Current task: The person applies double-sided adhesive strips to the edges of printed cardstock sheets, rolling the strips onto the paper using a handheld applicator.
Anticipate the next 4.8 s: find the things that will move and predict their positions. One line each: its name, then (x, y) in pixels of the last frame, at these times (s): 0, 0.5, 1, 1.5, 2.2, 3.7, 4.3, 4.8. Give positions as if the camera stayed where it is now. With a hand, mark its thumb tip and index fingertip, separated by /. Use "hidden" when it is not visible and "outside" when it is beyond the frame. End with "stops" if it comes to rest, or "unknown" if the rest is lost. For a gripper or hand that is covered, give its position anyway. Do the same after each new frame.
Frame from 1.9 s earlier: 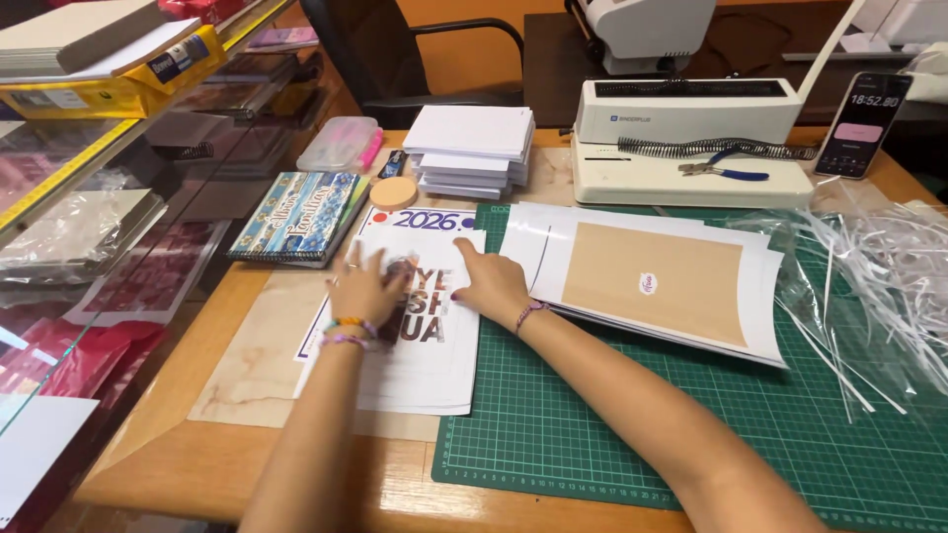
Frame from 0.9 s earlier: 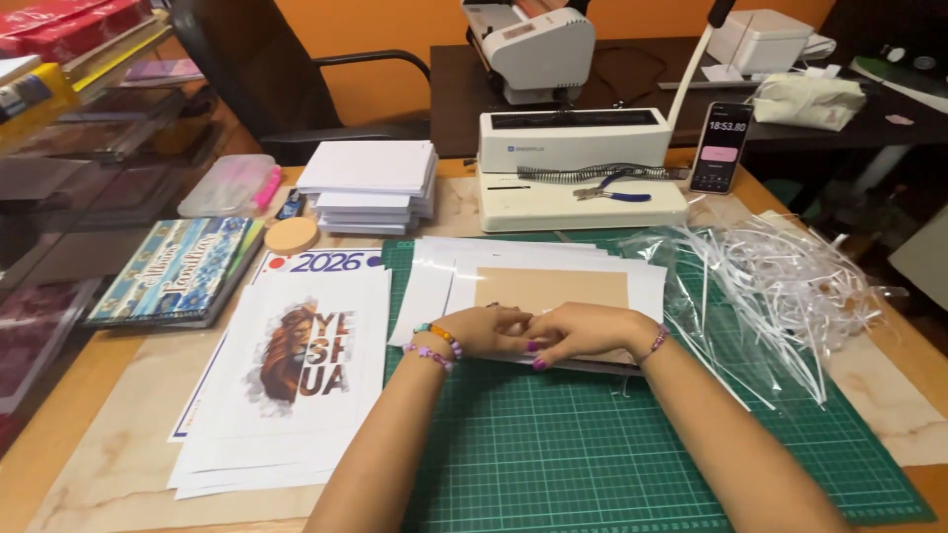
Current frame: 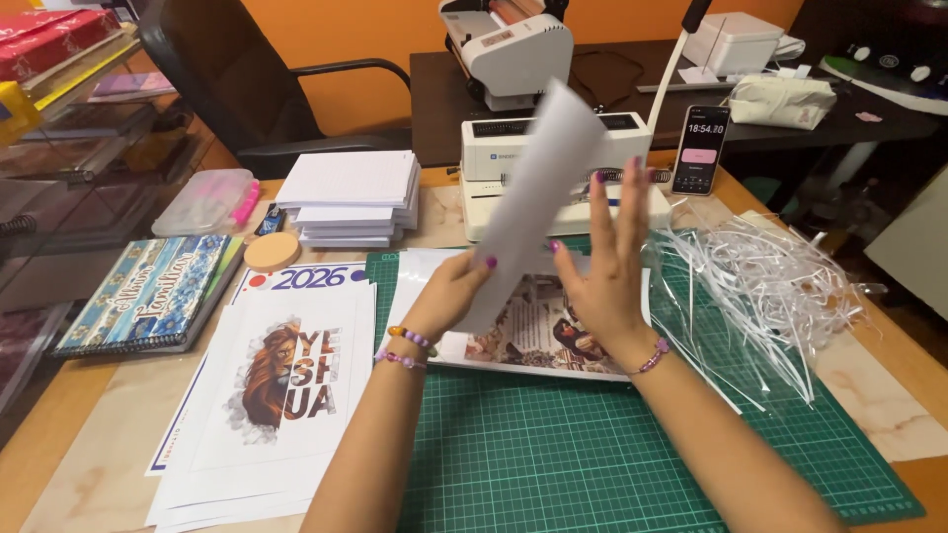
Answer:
tan printed sheet with white border and round logo: (530, 204) (485, 287) (498, 335) (515, 342) (521, 339) (526, 325) (525, 318) (520, 297)
left hand: (502, 276)/(511, 269) (534, 332)/(528, 338) (511, 411)/(523, 372) (451, 349)/(452, 354) (509, 362)/(506, 310) (510, 348)/(517, 312) (514, 338)/(507, 315) (520, 325)/(510, 292)
right hand: (565, 237)/(595, 170) (550, 318)/(512, 299) (571, 394)/(545, 389) (586, 339)/(583, 347) (583, 320)/(582, 318) (546, 352)/(520, 312) (543, 344)/(520, 305) (540, 325)/(528, 279)

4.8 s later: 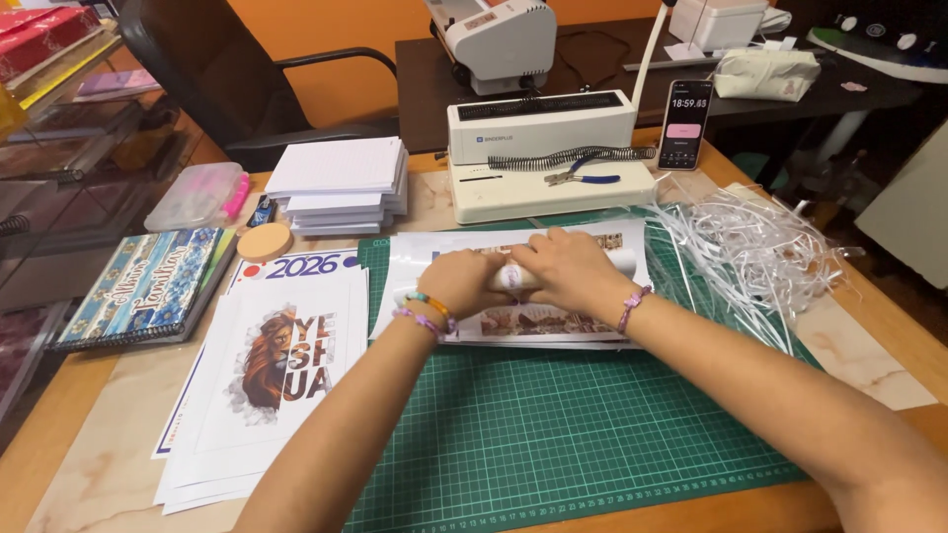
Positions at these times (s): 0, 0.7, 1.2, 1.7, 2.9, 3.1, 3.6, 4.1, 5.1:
tan printed sheet with white border and round logo: (512, 275) (518, 271) (524, 271) (521, 278) (521, 282) (523, 287) (510, 275) (515, 274) (511, 252)
left hand: (513, 302)/(502, 271) (506, 301)/(499, 263) (508, 304)/(515, 256) (494, 299)/(497, 281) (495, 284)/(495, 281) (514, 320)/(504, 317) (506, 306)/(500, 293) (506, 297)/(500, 280) (474, 251)/(476, 253)
right hand: (532, 301)/(519, 257) (540, 297)/(526, 254) (535, 305)/(528, 257) (545, 298)/(531, 267) (543, 298)/(528, 286) (544, 274)/(530, 262) (530, 278)/(527, 269) (541, 277)/(524, 257) (552, 274)/(512, 220)

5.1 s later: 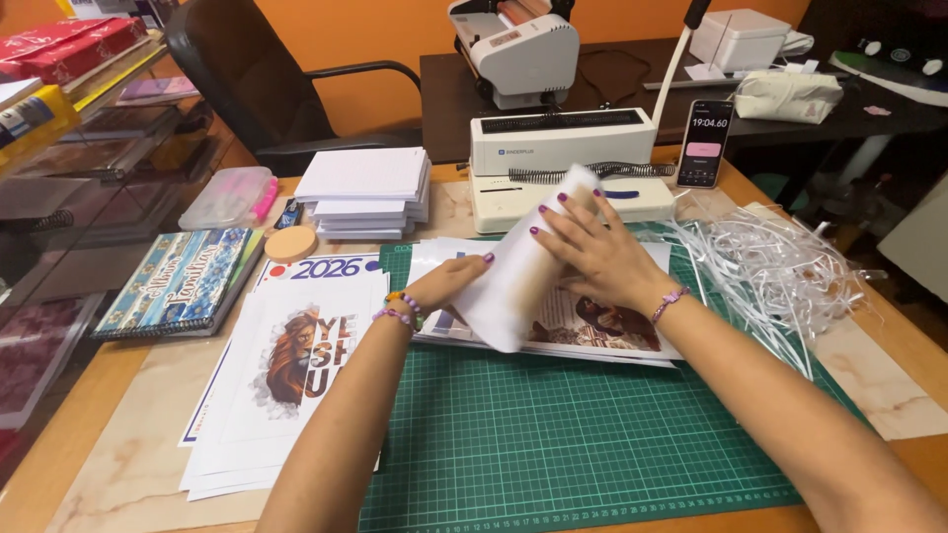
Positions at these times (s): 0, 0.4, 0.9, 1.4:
tan printed sheet with white border and round logo: (527, 264) (517, 250) (542, 185) (479, 265)
left hand: (491, 261)/(493, 263) (450, 259)/(461, 246) (448, 212)/(448, 220) (423, 284)/(420, 249)
right hand: (567, 286)/(529, 232) (576, 254)/(568, 249) (592, 175)/(597, 153) (541, 236)/(557, 204)

